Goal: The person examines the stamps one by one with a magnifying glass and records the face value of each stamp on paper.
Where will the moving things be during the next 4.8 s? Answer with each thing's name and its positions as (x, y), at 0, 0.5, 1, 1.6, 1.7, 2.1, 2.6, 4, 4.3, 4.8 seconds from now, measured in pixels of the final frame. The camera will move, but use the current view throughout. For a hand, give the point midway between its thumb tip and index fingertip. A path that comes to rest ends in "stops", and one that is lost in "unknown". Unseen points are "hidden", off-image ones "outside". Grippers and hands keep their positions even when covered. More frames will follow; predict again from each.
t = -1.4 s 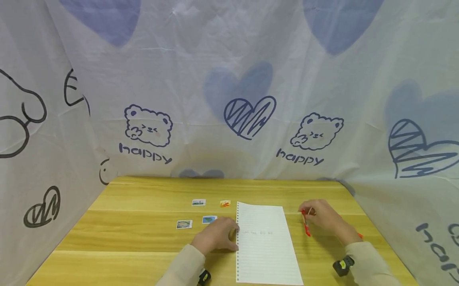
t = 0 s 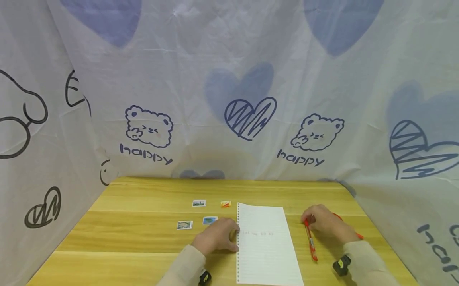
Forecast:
orange magnifying glass: (344, 224) (344, 224) (344, 224) (344, 224) (344, 224) (344, 224) (344, 224) (330, 221) stops
left hand: (236, 236) (236, 236) (237, 236) (236, 236) (236, 236) (236, 235) (224, 209) (221, 200) stops
right hand: (300, 221) (299, 222) (299, 222) (298, 222) (298, 222) (298, 218) (313, 210) (333, 218) (337, 223) (338, 225)

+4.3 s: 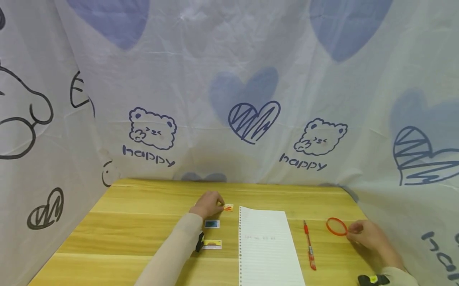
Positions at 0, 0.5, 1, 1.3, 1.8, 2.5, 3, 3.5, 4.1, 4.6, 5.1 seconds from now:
orange magnifying glass: (341, 229) (339, 229) (318, 214) (302, 205) (281, 202) (260, 197) (252, 196) (245, 198) (242, 200) stops
right hand: (340, 228) (340, 230) (318, 213) (302, 206) (282, 200) (262, 196) (252, 196) (246, 198) (243, 201) stops

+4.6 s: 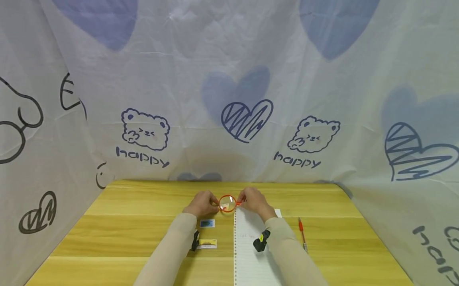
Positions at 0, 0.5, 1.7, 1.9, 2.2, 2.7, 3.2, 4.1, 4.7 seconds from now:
orange magnifying glass: (230, 203) (230, 204) (234, 205) (238, 204) (242, 203) (255, 201) (275, 201) (312, 214) (323, 224)
left hand: (219, 204) (219, 204) (219, 204) (219, 204) (219, 204) (220, 202) (221, 197) (226, 212) (231, 225)
right hand: (237, 201) (237, 202) (241, 202) (244, 201) (249, 200) (261, 198) (280, 199) (316, 214) (328, 222)

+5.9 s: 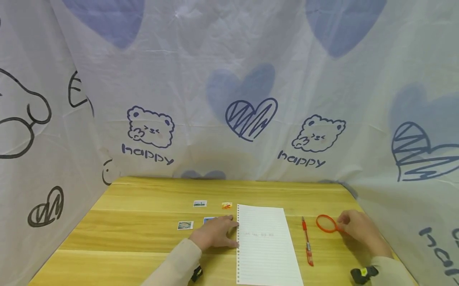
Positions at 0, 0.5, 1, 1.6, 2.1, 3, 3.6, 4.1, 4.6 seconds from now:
red pen: (308, 241) (308, 241) (307, 243) (303, 242) (302, 242) (298, 219) (296, 207) (297, 209) (299, 214)
right hand: (331, 220) (309, 220) (300, 224) (298, 227) (299, 227) (293, 217) (287, 215) (285, 215) (280, 218)

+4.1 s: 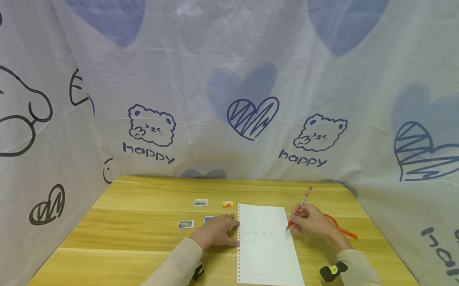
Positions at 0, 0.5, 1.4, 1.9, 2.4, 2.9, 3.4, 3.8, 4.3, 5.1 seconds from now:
red pen: (300, 208) (301, 214) (299, 219) stops
right hand: (286, 214) (281, 218) (277, 225) stops

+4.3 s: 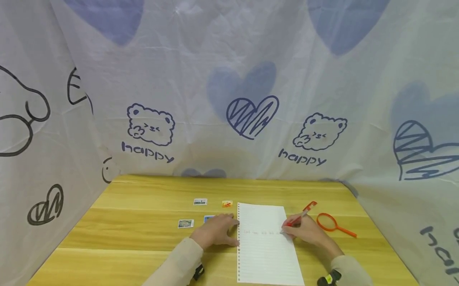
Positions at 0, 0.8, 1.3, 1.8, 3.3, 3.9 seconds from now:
red pen: (300, 216) (298, 217) (302, 215) (310, 214) (307, 236) (307, 239)
right hand: (278, 224) (278, 224) (280, 221) (288, 216) (298, 219) (298, 220)

